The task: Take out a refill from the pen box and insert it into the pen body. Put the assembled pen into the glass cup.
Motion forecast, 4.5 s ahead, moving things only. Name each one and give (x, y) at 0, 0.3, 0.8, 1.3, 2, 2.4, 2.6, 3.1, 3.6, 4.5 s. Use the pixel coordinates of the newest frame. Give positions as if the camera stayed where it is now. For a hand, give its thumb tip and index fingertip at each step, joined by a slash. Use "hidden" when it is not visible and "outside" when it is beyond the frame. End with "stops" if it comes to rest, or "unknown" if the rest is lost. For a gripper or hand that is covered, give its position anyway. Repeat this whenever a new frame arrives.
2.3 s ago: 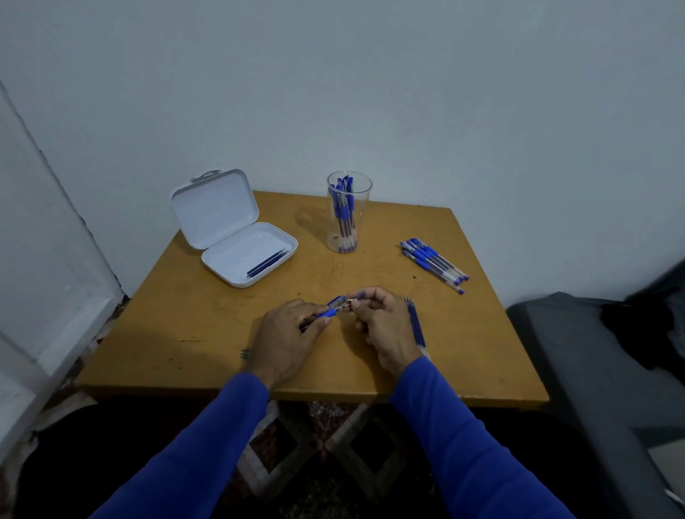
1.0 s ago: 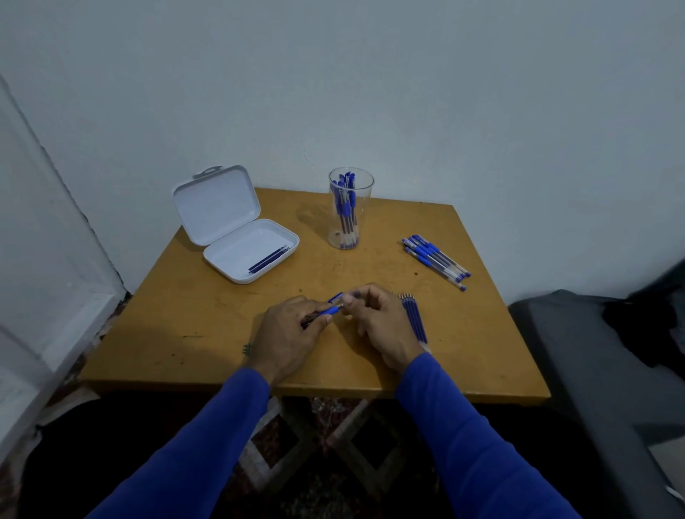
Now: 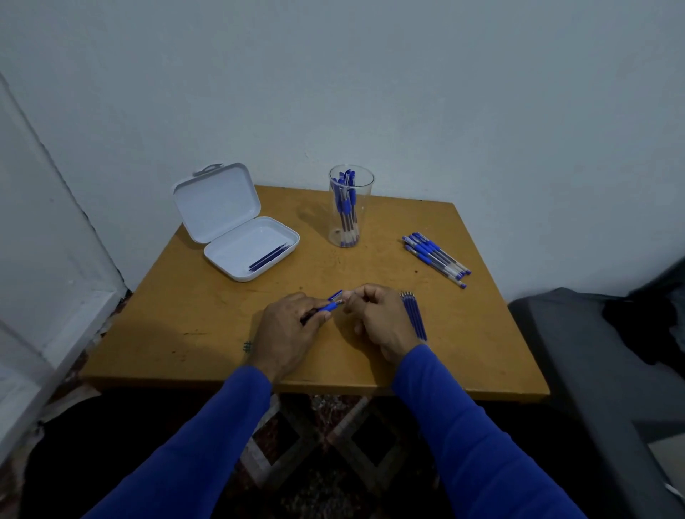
blue gel pen with clear barrel: (321, 309) (319, 305) (321, 307) (324, 308) (327, 308) (329, 307) (331, 300) (379, 186) (376, 136) (353, 200)
blue pen cap: (335, 294) (344, 293) (359, 292) (353, 293) (349, 298) (348, 298) (350, 287) (393, 163) (393, 112) (354, 176)
left hand: (327, 310)/(326, 297) (322, 305)/(322, 294) (325, 308)/(325, 297) (326, 309)/(326, 297) (325, 312)/(322, 298) (325, 310)/(324, 298) (332, 305)/(329, 291) (362, 270)/(352, 248) (370, 273)/(363, 258) (367, 273)/(362, 259)
right hand: (348, 290)/(344, 297) (344, 293)/(336, 278) (358, 295)/(360, 287) (355, 299)/(352, 285) (348, 302)/(352, 295) (343, 301)/(352, 294) (346, 291)/(357, 280) (391, 171)/(395, 156) (393, 125)/(396, 104) (362, 170)/(359, 175)

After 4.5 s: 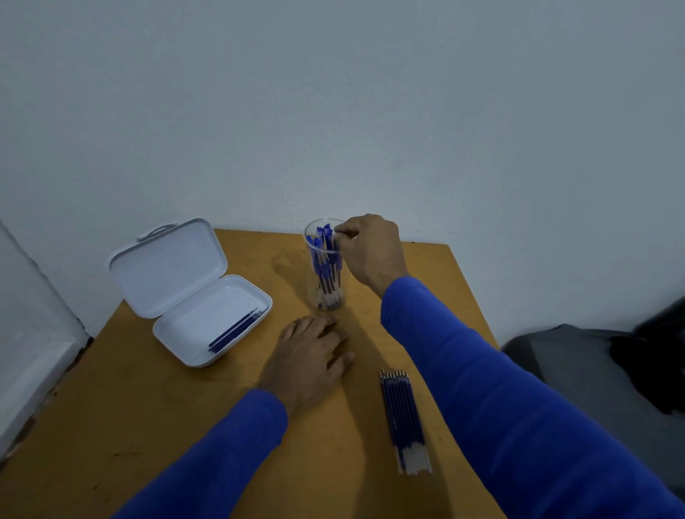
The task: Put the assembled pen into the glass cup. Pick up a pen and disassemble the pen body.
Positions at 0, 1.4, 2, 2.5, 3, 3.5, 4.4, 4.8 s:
blue gel pen with clear barrel: hidden (414, 309) (340, 372) (303, 401) (296, 409) (297, 409) (294, 412) (289, 415)
blue pen cap: hidden hidden (341, 335) (320, 380) (319, 392) (319, 392) (319, 397) (325, 391)
left hand: (352, 350)/(346, 327) (380, 345)/(375, 323) (321, 367)/(325, 351) (289, 410)/(293, 384) (292, 419)/(299, 402) (297, 417)/(300, 412) (293, 414)/(299, 415) (292, 414)/(300, 409)
right hand: (343, 229)/(340, 232) (427, 315)/(427, 315) (329, 371)/(349, 310) (305, 389)/(313, 370) (310, 398)/(311, 388) (310, 401)/(307, 390) (313, 399)/(306, 398) (320, 388)/(313, 387)

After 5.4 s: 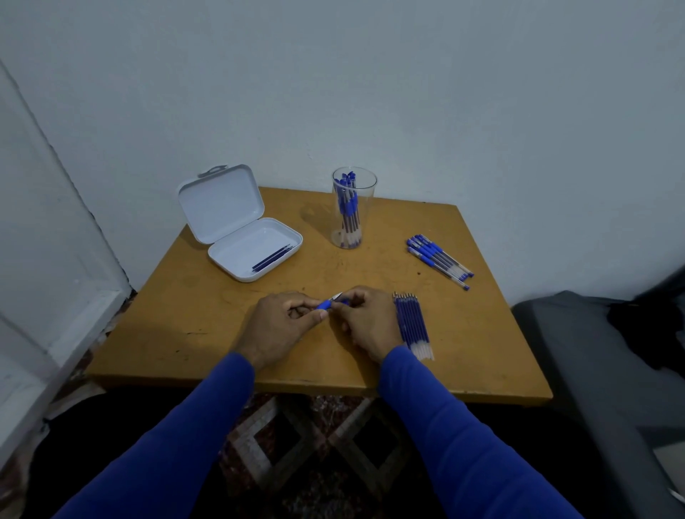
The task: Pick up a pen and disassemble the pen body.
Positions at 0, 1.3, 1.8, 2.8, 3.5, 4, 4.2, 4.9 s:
blue pen cap: (344, 303) (333, 315) stops
silver pen tip cone: (336, 296) (337, 300) (342, 299) (350, 289) hidden hidden hidden hidden
thin blue ink refill: hidden hidden hidden (339, 294) (333, 290) (333, 289) (342, 285) (361, 275)
right hand: (338, 300)/(336, 301) (335, 291)/(339, 305) (341, 301)/(336, 296) (352, 292)/(346, 291) (338, 297)/(340, 292) (337, 288)/(332, 294) (348, 282)/(346, 283) (372, 259)/(358, 267)

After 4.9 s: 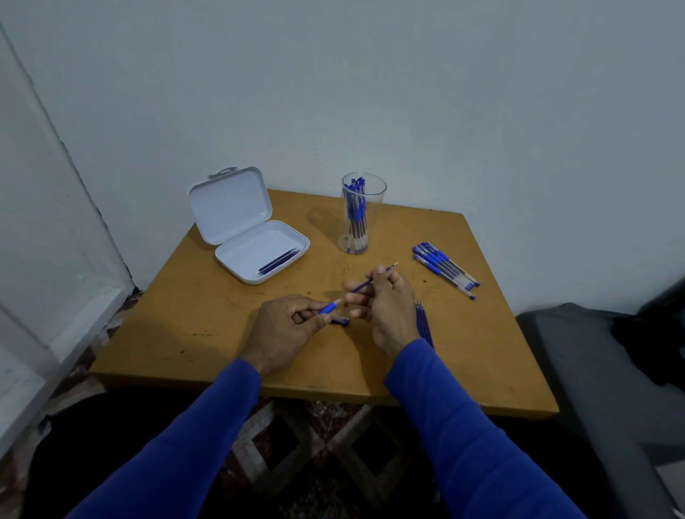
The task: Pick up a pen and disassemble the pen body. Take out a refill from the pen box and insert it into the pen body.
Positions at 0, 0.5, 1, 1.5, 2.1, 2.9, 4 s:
blue gel pen with clear barrel: (323, 310) (324, 312) (325, 311) (325, 312) (324, 311) (313, 295) (207, 277)
thin blue ink refill: (368, 281) (382, 288) (440, 314) (436, 317) (430, 329) hidden hidden
thin blue ink refill: (277, 259) (277, 259) (277, 259) (277, 259) (277, 259) (277, 259) (262, 268)
left hand: (327, 317)/(329, 303) (327, 316)/(329, 302) (328, 316)/(328, 303) (328, 317)/(328, 303) (327, 317)/(328, 303) (319, 299)/(318, 288) (211, 278)/(211, 268)
right hand: (380, 266)/(366, 273) (379, 280)/(388, 275) (437, 313)/(437, 314) (433, 316)/(433, 319) (434, 314)/(430, 318) (394, 289)/(396, 289) (263, 265)/(258, 262)

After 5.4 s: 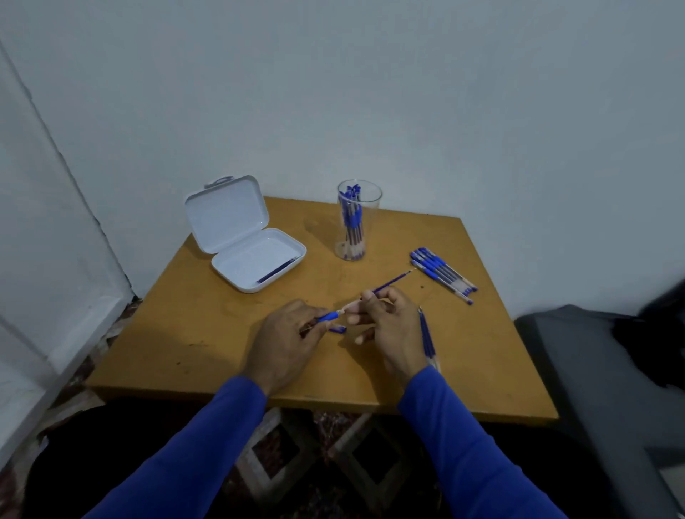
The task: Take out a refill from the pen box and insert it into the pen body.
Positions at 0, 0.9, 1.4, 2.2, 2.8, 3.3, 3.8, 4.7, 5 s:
thin blue ink refill: (377, 290) (376, 302) (342, 312) (345, 309) (347, 310) hidden hidden hidden hidden
right hand: (367, 292)/(362, 300) (372, 291)/(365, 298) (352, 305)/(348, 312) (357, 298)/(351, 299) (362, 302)/(358, 301) (355, 313)/(348, 308) (349, 311)/(346, 306) (348, 307)/(345, 317) (348, 308)/(346, 304)

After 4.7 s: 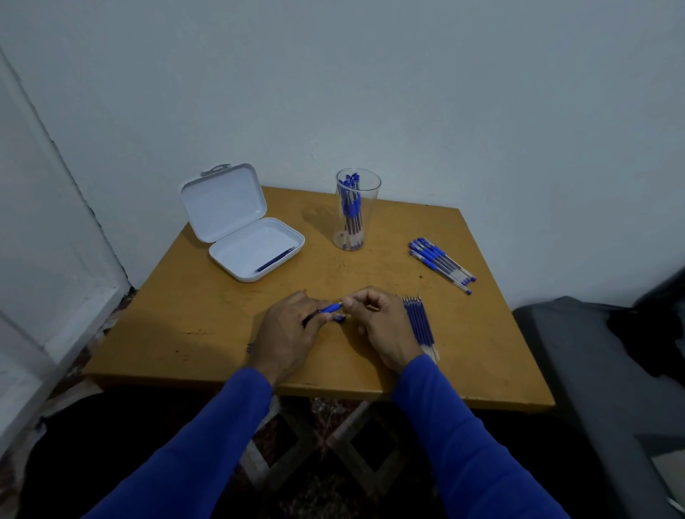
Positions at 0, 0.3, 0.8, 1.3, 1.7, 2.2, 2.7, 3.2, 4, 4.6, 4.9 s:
blue gel pen with clear barrel: (324, 310) (325, 310) (325, 311) (315, 299) (317, 304) (322, 310) (326, 310) (326, 311) (366, 236) (379, 138) (358, 203)
blue pen cap: (337, 319) (337, 319) (337, 319) (330, 318) (345, 305) (355, 300) (348, 303) (345, 303) (384, 210) (392, 107) (361, 172)
silver pen tip cone: (346, 303) (345, 302) (344, 303) (333, 288) (337, 294) (342, 304) hidden hidden hidden hidden hidden
left hand: (328, 311)/(330, 299) (327, 311)/(330, 297) (327, 312)/(331, 299) (314, 302)/(314, 291) (318, 306)/(318, 294) (324, 311)/(324, 297) (324, 311)/(326, 298) (322, 311)/(325, 300) (355, 282)/(348, 264) (359, 274)/(348, 255) (358, 275)/(347, 255)
right hand: (347, 295)/(344, 305) (347, 297)/(345, 292) (347, 299)/(342, 298) (334, 306)/(342, 288) (348, 302)/(347, 299) (361, 298)/(354, 289) (351, 303)/(348, 296) (348, 302)/(346, 296) (378, 213)/(381, 199) (391, 116)/(390, 97) (367, 160)/(363, 163)

